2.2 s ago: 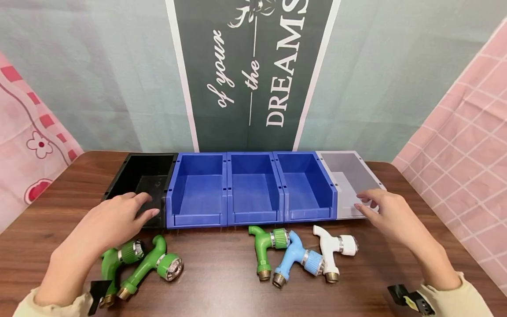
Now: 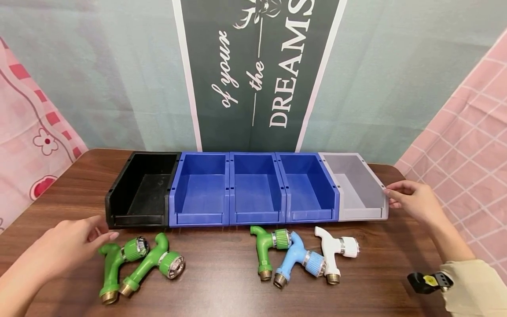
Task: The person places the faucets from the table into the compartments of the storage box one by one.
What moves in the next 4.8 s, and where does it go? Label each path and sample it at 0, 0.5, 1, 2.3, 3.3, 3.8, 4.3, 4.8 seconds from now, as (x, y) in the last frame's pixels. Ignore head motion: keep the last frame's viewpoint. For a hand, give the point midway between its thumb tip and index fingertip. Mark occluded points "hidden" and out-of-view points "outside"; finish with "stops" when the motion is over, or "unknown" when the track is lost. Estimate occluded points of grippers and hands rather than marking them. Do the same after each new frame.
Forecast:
green faucet: (116, 258) (116, 258) (118, 256) (123, 249) (124, 248) (124, 248) (117, 252) (116, 243)
left hand: (112, 238) (107, 257) (116, 255) (110, 275) (109, 279) (108, 276) (96, 283) (97, 277)

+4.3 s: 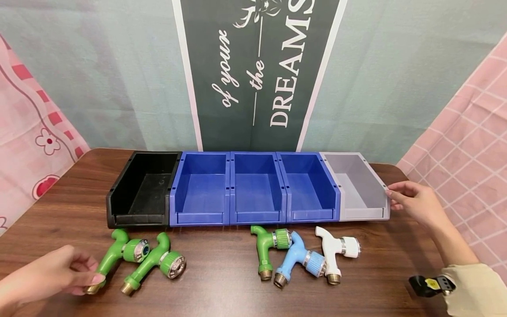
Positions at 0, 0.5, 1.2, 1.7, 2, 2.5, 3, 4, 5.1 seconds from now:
green faucet: (117, 251) (116, 243) (127, 221) (132, 212) (133, 208) (135, 199) (134, 195) (140, 186) (145, 182)
left hand: (97, 282) (97, 276) (115, 251) (123, 241) (126, 235) (128, 225) (128, 221) (136, 210) (145, 204)

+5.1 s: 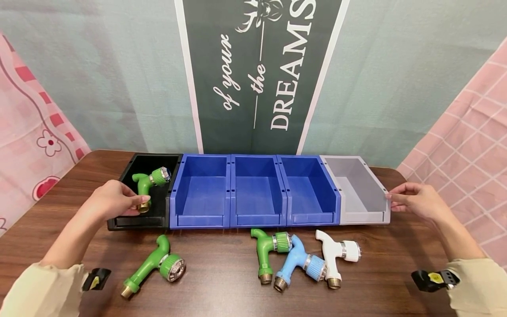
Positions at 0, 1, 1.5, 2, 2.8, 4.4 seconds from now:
green faucet: (146, 184) (147, 187) (151, 195) stops
left hand: (145, 206) (147, 205) (143, 202) (146, 203) (149, 205) (148, 239)

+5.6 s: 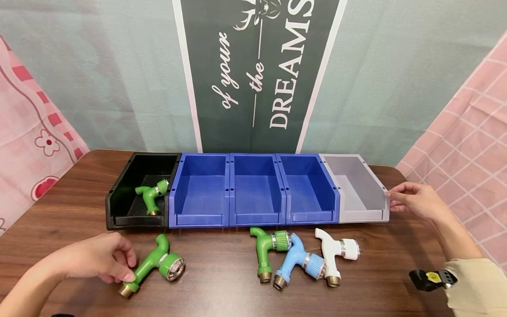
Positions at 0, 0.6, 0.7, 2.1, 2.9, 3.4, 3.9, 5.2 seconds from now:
green faucet: (156, 258) (156, 258) (155, 257) (156, 248) (157, 248) (156, 248) (156, 250) (159, 237)
left hand: (131, 277) (130, 281) (130, 283) (134, 273) (134, 275) (133, 274) (132, 276) (135, 263)

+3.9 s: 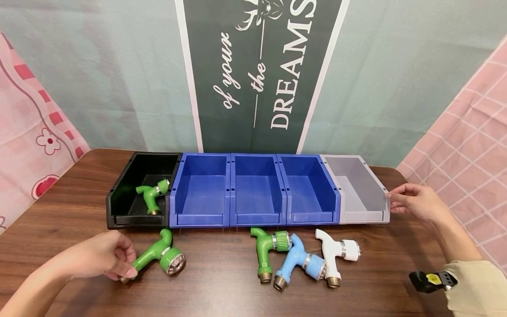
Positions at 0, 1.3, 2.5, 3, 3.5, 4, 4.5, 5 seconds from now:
green faucet: (157, 250) (159, 237) (183, 209) (189, 200) (192, 191) (198, 179) (201, 173) (200, 171)
left hand: (132, 275) (135, 263) (166, 234) (174, 224) (181, 215) (189, 202) (195, 193) (196, 189)

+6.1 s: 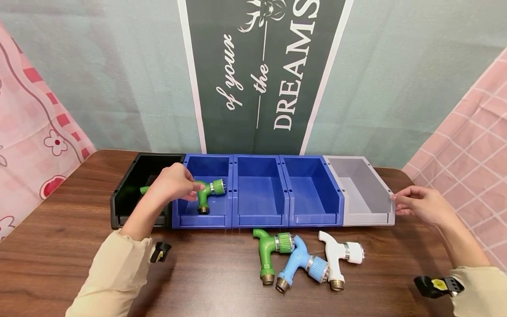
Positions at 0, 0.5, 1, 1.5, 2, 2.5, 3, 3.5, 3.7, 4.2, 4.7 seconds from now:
left hand: (202, 191) (200, 192) (198, 191) (183, 190) (162, 196) (135, 203) (115, 205) (111, 205) (113, 206) stops

